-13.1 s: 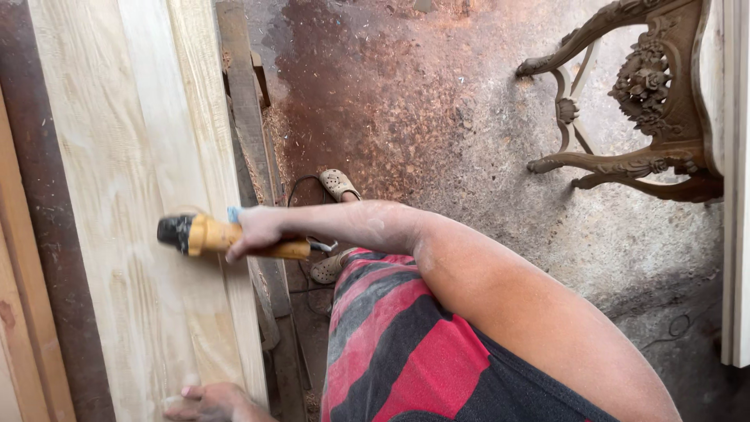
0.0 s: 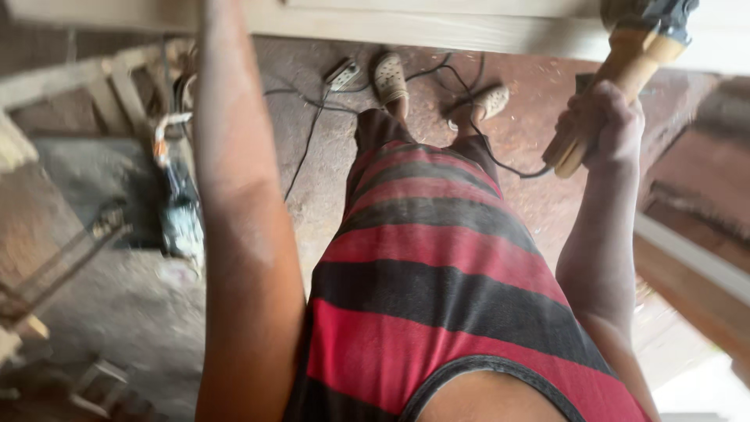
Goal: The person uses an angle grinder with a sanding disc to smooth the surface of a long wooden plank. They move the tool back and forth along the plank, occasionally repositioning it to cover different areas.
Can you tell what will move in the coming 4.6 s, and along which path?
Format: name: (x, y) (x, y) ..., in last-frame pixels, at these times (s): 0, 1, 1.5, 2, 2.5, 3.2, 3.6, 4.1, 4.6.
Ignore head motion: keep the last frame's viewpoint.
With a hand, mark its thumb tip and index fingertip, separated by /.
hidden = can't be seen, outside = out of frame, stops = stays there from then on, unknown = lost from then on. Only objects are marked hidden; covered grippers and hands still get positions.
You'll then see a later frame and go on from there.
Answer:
yellow angle grinder: (621, 76) (372, 51) (360, 56) (472, 84) (526, 116) (625, 133) (561, 101) (722, 140) (656, 123)
right hand: (597, 89)/(587, 84) (370, 84)/(374, 67) (351, 84)/(359, 70) (458, 96)/(461, 88) (509, 120)/(510, 114) (615, 129)/(610, 126) (548, 115)/(553, 108) (730, 121)/(719, 119) (643, 130)/(640, 129)

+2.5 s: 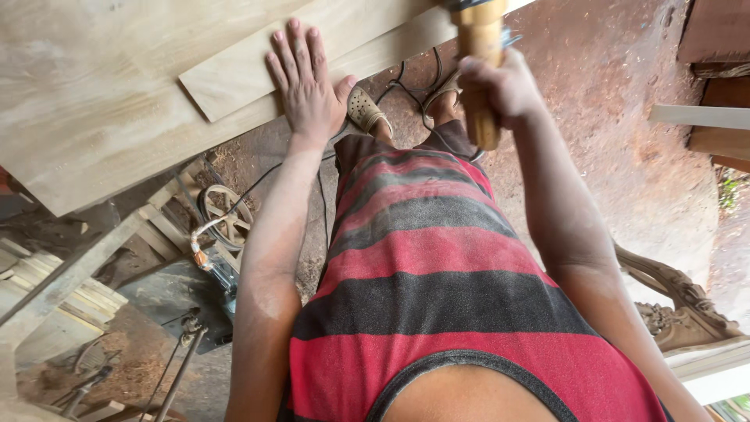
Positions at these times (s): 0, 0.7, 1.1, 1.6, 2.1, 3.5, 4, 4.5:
yellow angle grinder: (480, 49) (590, 12) (509, 17) outside outside (748, 98) (708, 215) (648, 227)
long narrow pale wooden plank: (346, 26) (346, 26) (346, 26) (346, 26) (346, 26) (346, 26) (346, 26) (406, 23)
left hand: (351, 71)/(307, 29) (346, 32)/(286, 20) (324, 30)/(274, 18) (313, 31)/(266, 16) (316, 21)/(268, 5) (664, 191)/(705, 179) (593, 156)/(650, 113) (488, 82)/(523, 14)
right hand: (466, 62)/(466, 56) (577, 13)/(572, 13) (502, 36)/(505, 28) outside outside (731, 109)/(714, 98) (708, 212)/(682, 198) (662, 225)/(641, 208)

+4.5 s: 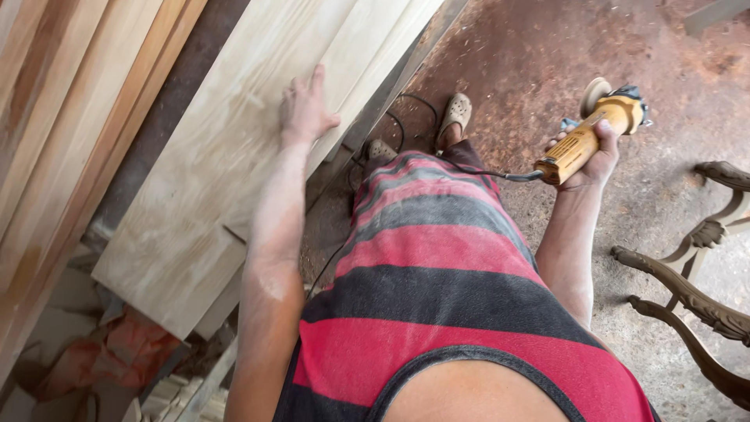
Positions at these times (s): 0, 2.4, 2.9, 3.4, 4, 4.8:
yellow angle grinder: (595, 132) (538, 54) (532, 58) (539, 37) (532, 45) (536, 79)
long narrow pale wooden plank: (332, 88) hidden hidden (232, 199) (236, 217) (225, 207)
right hand: (602, 124)/(579, 116) (548, 34)/(523, 50) (533, 40)/(513, 48) (540, 20)/(522, 32) (530, 29)/(513, 43) (541, 62)/(522, 71)

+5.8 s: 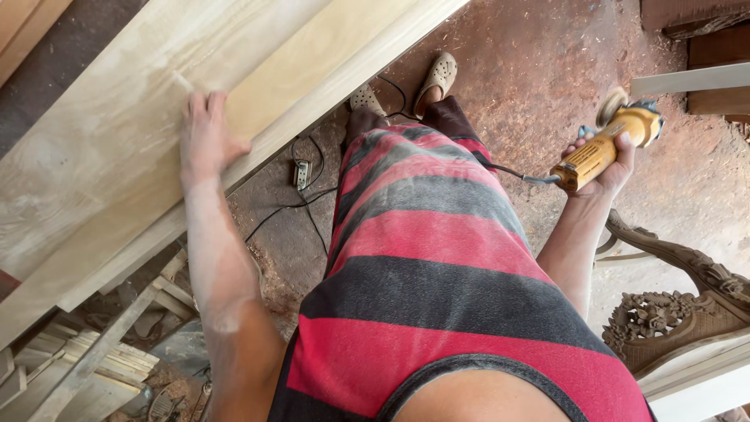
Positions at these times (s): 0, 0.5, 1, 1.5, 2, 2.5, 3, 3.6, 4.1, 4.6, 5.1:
yellow angle grinder: (607, 144) (637, 30) outside outside (464, 0) outside outside outside outside outside outside
long narrow pale wooden plank: (264, 105) (285, 84) stops
left hand: (246, 143)/(224, 95) (434, 111)/(434, 53) (534, 87)/(563, 57) (510, 81)/(522, 18) outside outside outside outside outside stops
right hand: (627, 133)/(600, 125) (624, 41)/(608, 20) outside outside (459, 34)/(469, 14) outside outside outside outside (502, 12)/(506, 8) outside

